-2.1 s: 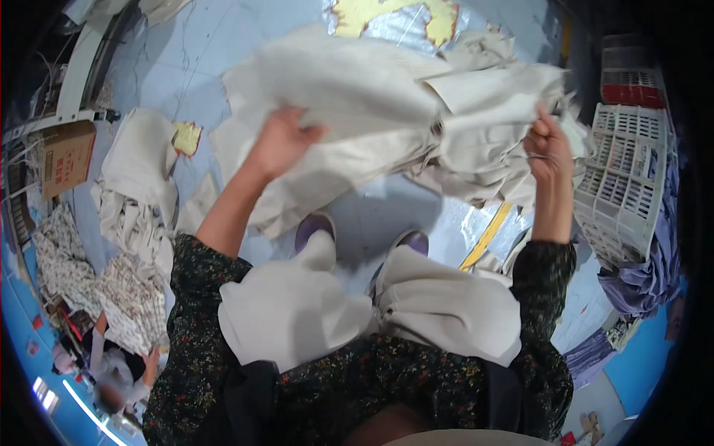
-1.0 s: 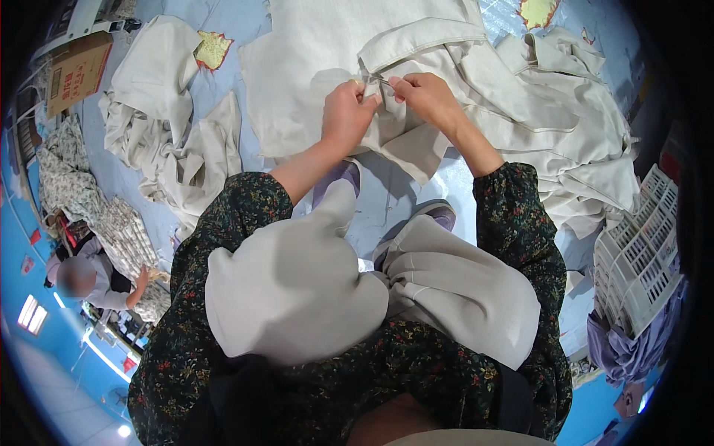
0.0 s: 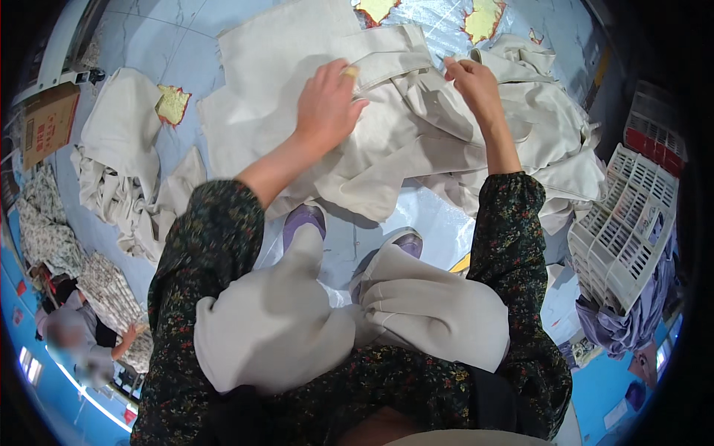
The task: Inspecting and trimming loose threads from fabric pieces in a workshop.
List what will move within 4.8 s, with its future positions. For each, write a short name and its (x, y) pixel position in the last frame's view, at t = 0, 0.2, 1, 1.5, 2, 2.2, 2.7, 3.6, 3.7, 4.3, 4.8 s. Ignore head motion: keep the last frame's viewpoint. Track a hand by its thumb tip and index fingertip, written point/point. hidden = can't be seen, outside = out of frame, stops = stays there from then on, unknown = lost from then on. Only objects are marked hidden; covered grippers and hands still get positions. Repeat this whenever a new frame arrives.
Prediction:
black thread snips: (445, 62) (452, 74) (436, 73) (518, 84) (560, 95) hidden hidden (619, 99) (579, 102) (396, 144) (440, 102)
beige fabric piece: (402, 128) (393, 124) (388, 122) (406, 121) (423, 112) (335, 44) (330, 74) (280, 87) stops
beige fabric piece: hidden hidden hidden hidden hidden (516, 139) (516, 139) (550, 127) (589, 137) (407, 117) (396, 126)
left hand: (365, 90)/(359, 79) (360, 58)/(354, 59) (350, 49)/(344, 51) (370, 88)/(356, 71) (347, 180)/(352, 174) (142, 46)/(145, 22) (197, 178)/(197, 169) (529, 96)/(528, 70) (567, 94)/(564, 97) (349, 149)/(348, 150) (358, 180)/(333, 181)
right hand: (446, 59)/(451, 78) (449, 71)/(458, 88) (433, 78)/(449, 81) (497, 78)/(514, 85) (548, 97)/(548, 99) (607, 14)/(603, 20) (470, 121)/(473, 117) (612, 62)/(612, 65) unknown

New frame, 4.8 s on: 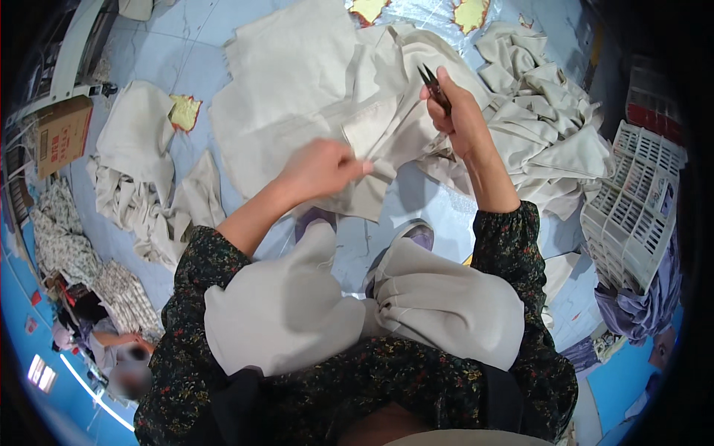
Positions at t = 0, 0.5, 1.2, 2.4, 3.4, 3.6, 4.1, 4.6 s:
black thread snips: (434, 88) (417, 55) (478, 81) (490, 89) (550, 137) (559, 146) hidden hidden
beige fabric piece: (396, 117) (396, 111) (357, 114) (353, 110) (338, 107) stops
beige fabric piece: hidden hidden hidden hidden (583, 152) (588, 152) (652, 149) (525, 78)
left hand: (363, 170)/(339, 173) (388, 115)/(381, 115) (295, 150)/(286, 155) (271, 170)/(274, 161) (198, 132)/(196, 128) (205, 119)/(207, 114) (471, 137)/(481, 97) outside
right hand: (441, 70)/(424, 97) (414, 44)/(414, 63) (470, 86)/(478, 84) (475, 90)/(487, 91) (542, 147)/(541, 136) (564, 158)/(562, 141) unknown

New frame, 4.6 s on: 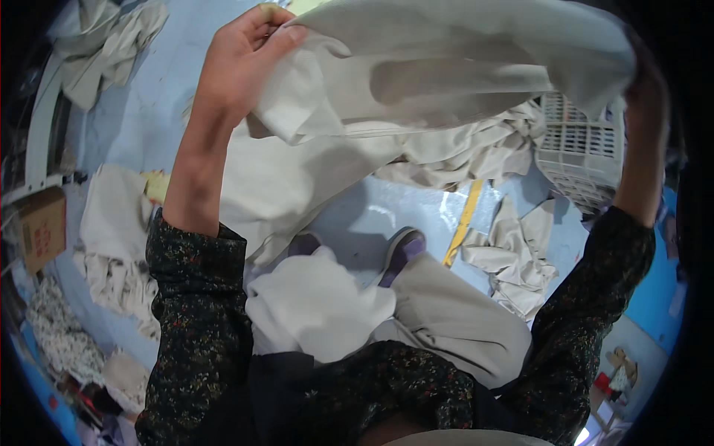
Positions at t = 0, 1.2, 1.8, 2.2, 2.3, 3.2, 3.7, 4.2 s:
black thread snips: hidden (324, 116) (351, 82) (369, 60) (394, 83) (368, 97) (370, 101) (372, 102)
beige fabric piece: (435, 67) (292, 113) (333, 121) (292, 119) (285, 114) (300, 114) (303, 110) (299, 108)
left hand: (297, 40)/(297, 36) (283, 173)/(283, 168) (314, 167)/(304, 165) (247, 156)/(263, 149) (253, 150)/(266, 153) (312, 161)/(312, 154) (314, 167)/(314, 159) (313, 168)/(313, 161)
right hand: (608, 20)/(596, 14) (322, 102)/(314, 123) (350, 118)/(362, 132) (369, 52)/(352, 67) (392, 68)/(373, 82) (370, 90)/(370, 109) (368, 92)/(368, 110) (374, 92)/(373, 110)

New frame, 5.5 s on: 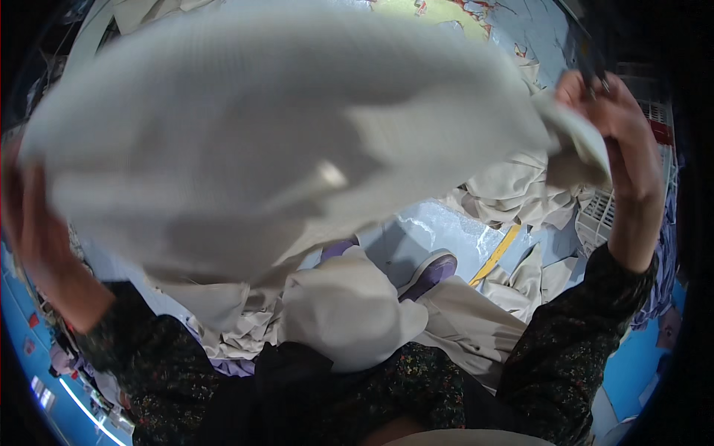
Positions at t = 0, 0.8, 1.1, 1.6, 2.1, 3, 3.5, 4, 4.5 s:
black thread snips: (591, 67) hidden hidden hidden (434, 145) outside hidden hidden hidden
beige fabric piece: (290, 134) (334, 137) (343, 136) (347, 130) (334, 138) outside hidden hidden hidden
stack of beige fabric pieces: (337, 149) (337, 149) (337, 149) (352, 135) (337, 143) hidden hidden hidden hidden
left hand: (49, 165)/(46, 134) (238, 178)/(223, 178) (264, 191)/(250, 179) (313, 209)/(298, 197) (292, 187)/(285, 185) unknown
right hand: (567, 98)/(537, 91) (420, 111)/(433, 110) (436, 108)/(447, 108) (455, 145)/(461, 146) (419, 156)/(423, 148) outside unknown

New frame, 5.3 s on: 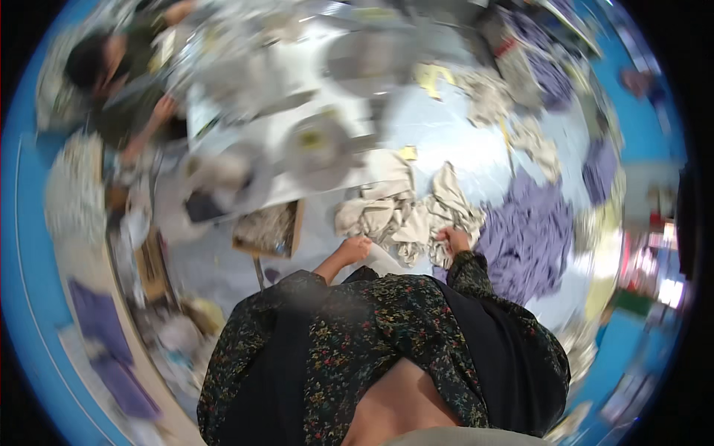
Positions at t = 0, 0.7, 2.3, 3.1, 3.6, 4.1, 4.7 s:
black thread snips: hidden (538, 180) hidden (467, 109) stops
beige fabric piece: hidden hidden (507, 87) (466, 116) stops
left hand: (364, 246)/(368, 245) (389, 191)/(384, 192) (489, 91)/(489, 90) (456, 118)/(453, 116) (462, 119)/(462, 119) stops
right hand: (443, 232)/(440, 236) (531, 179)/(527, 181) (529, 61)/(526, 59) (467, 105)/(465, 111) stops

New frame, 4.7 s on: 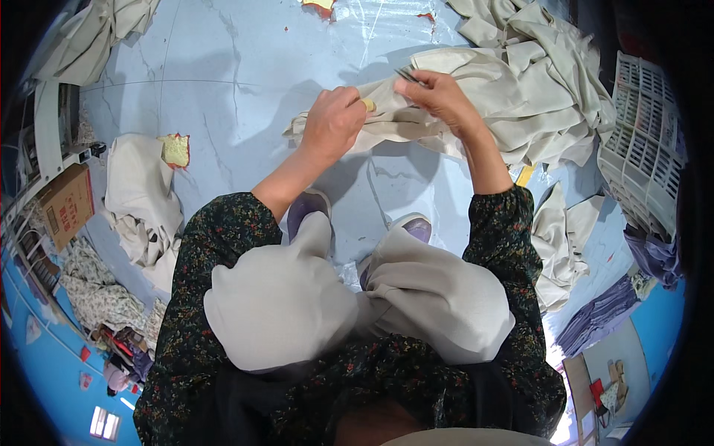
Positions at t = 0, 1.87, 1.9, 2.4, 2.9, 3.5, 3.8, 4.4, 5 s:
black thread snips: (409, 78) hidden hidden (525, 95) (511, 137) (488, 193) (474, 220) (453, 102) (458, 97)
beige fabric piece: (396, 109) (385, 5) (385, 2) (323, 105) stops
beige fabric piece: hidden hidden hidden (527, 81) (570, 78) (474, 43) (418, 114) (377, 143) (375, 139)
left hand: (362, 115)/(360, 109) (189, 63)/(184, 53) (174, 74)/(167, 66) (262, 161)/(270, 135) (346, 106)/(344, 81) (272, 12)/outside (298, 126)/(306, 92) (319, 138)/(316, 132) (309, 131)/(303, 127)
right hand: (413, 67)/(413, 74) (594, 55)/(595, 58) (593, 67)/(593, 71) (510, 89)/(523, 94) (662, 113)/(657, 106) unknown

